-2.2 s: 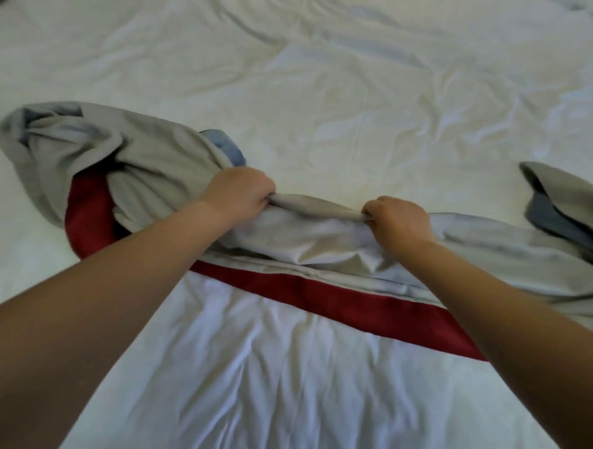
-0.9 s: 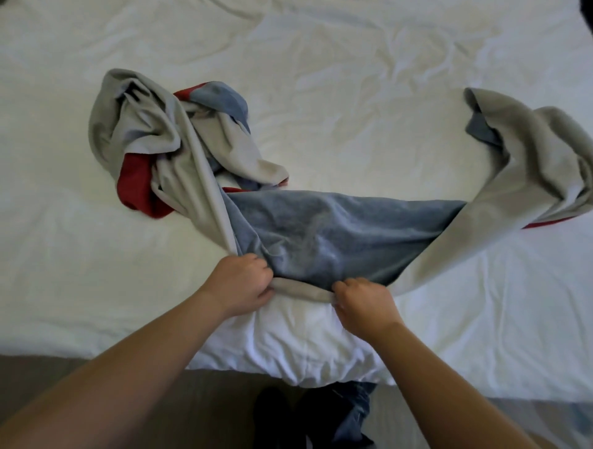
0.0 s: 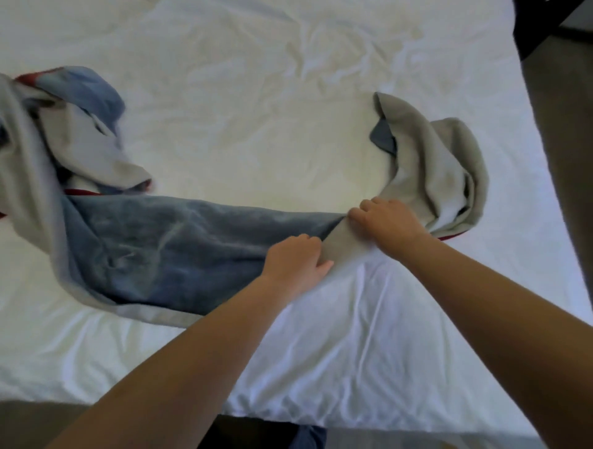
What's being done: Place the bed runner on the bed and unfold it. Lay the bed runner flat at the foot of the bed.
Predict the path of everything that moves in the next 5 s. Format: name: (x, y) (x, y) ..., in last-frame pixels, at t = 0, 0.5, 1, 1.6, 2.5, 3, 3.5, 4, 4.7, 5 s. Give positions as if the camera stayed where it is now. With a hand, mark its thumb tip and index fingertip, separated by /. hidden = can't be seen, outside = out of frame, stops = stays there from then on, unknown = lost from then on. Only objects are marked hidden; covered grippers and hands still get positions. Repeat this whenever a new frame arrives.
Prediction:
blue-grey bed runner with red stripe: (176, 255) (202, 252) (224, 278) (248, 293) (372, 274) (422, 297) (440, 300) (495, 310) (521, 314) (499, 325)
left hand: (332, 255)/(317, 249) (350, 276)/(346, 276) (349, 369)/(357, 369) (402, 331)/(391, 329) (487, 297)/(490, 296) (515, 361)/(494, 349) (550, 322)/(549, 305) (566, 381)/(587, 386) outside (532, 236)/(534, 230)
right hand: (368, 221)/(352, 208) (390, 244)/(382, 239) (451, 359)/(438, 353) (436, 324)/(432, 322) (521, 281)/(518, 272) (536, 359)/(531, 349) (565, 286)/(556, 281) outside outside (580, 254)/(560, 240)

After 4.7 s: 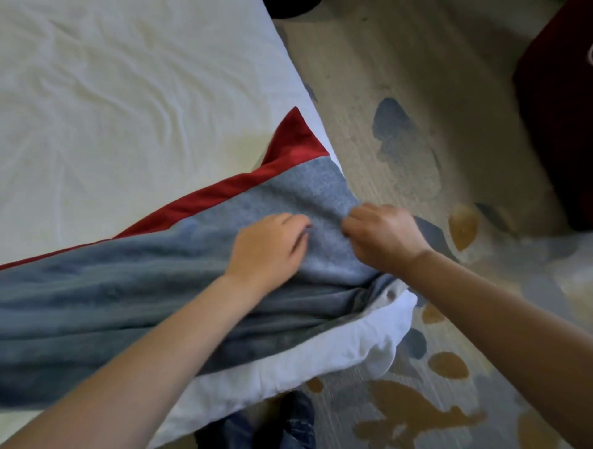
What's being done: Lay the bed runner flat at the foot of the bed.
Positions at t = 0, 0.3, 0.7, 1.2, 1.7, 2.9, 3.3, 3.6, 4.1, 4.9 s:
blue-grey bed runner with red stripe: (158, 278) (214, 284) (210, 272) (213, 235) (223, 257) (178, 221) (178, 221) (178, 221) (207, 222) (186, 254)
left hand: (307, 233)/(310, 225) (218, 171)/(230, 162) (234, 188)/(231, 187) (258, 112)/(246, 122) (233, 119)/(229, 121) (309, 165)/(305, 153) (340, 248)/(322, 234) (351, 323)/(339, 300) (381, 301)/(377, 305) (316, 251)/(304, 249)
right hand: (359, 234)/(357, 238) (279, 167)/(261, 160) (292, 155)/(281, 155) (316, 82)/(300, 71) (313, 133)/(314, 131) (333, 161)/(329, 151) (360, 242)/(358, 234) (363, 313)/(362, 284) (412, 286)/(406, 291) (342, 253)/(332, 241)

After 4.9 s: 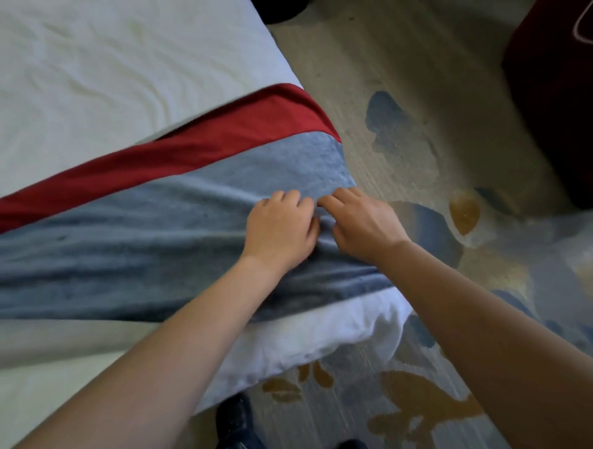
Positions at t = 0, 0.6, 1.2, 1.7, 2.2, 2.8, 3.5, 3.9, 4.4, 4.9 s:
blue-grey bed runner with red stripe: (167, 231) (167, 231) (217, 176) (219, 172) (169, 179) (82, 220) (31, 228) outside outside outside
left hand: (312, 218)/(300, 218) (228, 127)/(227, 124) (186, 86)/(197, 87) (184, 87)/(188, 89) (153, 102)/(146, 102) (71, 137)/(74, 146) (41, 130)/(49, 137) outside outside outside
right hand: (339, 220)/(328, 210) (297, 127)/(284, 119) (285, 80)/(281, 81) (298, 74)/(295, 77) (193, 93)/(188, 88) (141, 110)/(138, 115) (97, 118)/(99, 119) outside/(4, 159) outside outside

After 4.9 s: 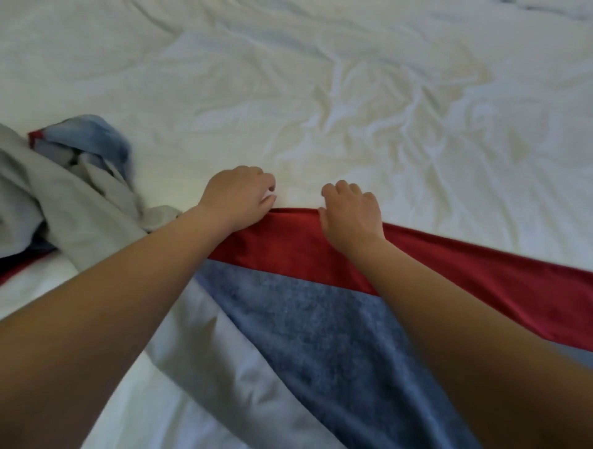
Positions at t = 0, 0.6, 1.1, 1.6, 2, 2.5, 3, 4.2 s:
blue-grey bed runner with red stripe: (296, 324) (293, 296) (225, 321) (189, 348) (122, 400) (81, 321) (76, 289) (65, 252)
left hand: (273, 190)/(271, 183) (144, 258)/(167, 237) (54, 327)/(70, 323) outside/(20, 407) outside outside outside outside
right hand: (325, 203)/(328, 195) (168, 278)/(182, 267) (91, 348)/(96, 333) outside/(50, 444) outside/(29, 354) (2, 212)/outside (38, 188)/(46, 182) (52, 141)/(70, 125)

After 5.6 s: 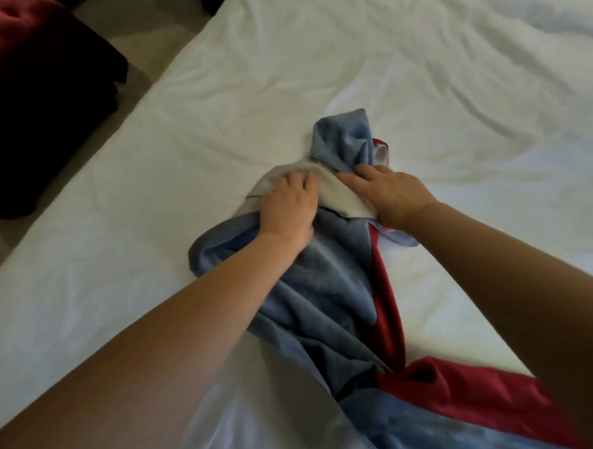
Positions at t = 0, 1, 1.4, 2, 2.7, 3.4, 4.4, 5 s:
blue-grey bed runner with red stripe: (371, 361) (255, 316) (236, 331) (155, 319) (143, 308) (146, 306) (258, 367) (345, 421)
left hand: (301, 222)/(306, 181) (38, 236)/(35, 233) (73, 271)/(58, 230) outside outside (12, 254)/(2, 239) (129, 270)/(115, 259) (275, 260)/(295, 248)
right hand: (368, 219)/(336, 169) (203, 151)/(191, 148) (155, 211)/(153, 198) (2, 226)/(7, 215) (77, 172)/(67, 149) (68, 123)/(70, 118) (162, 266)/(158, 239) (344, 285)/(342, 275)

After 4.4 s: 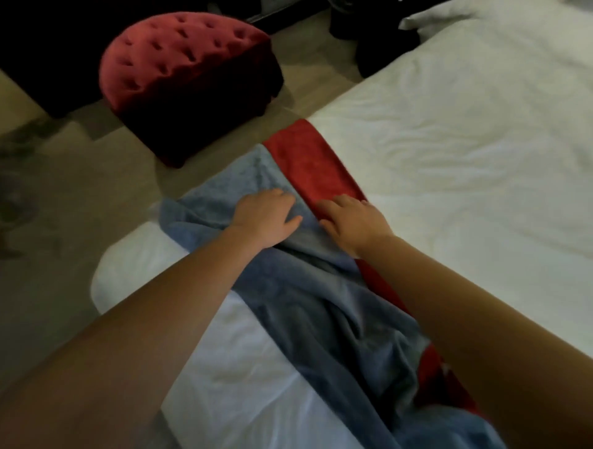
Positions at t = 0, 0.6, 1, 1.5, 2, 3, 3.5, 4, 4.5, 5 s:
blue-grey bed runner with red stripe: (361, 324) (418, 408) (398, 379) (418, 390) (466, 444) outside outside outside outside outside
left hand: (303, 212)/(290, 203) (399, 248)/(414, 248) (391, 230)/(397, 230) (420, 219)/(428, 216) (465, 277)/(464, 279) (581, 336)/(583, 320) outside outside outside outside
right hand: (321, 219)/(319, 201) (448, 294)/(445, 287) (453, 267)/(456, 265) (461, 291)/(463, 284) (528, 367)/(537, 374) outside outside outside outside outside

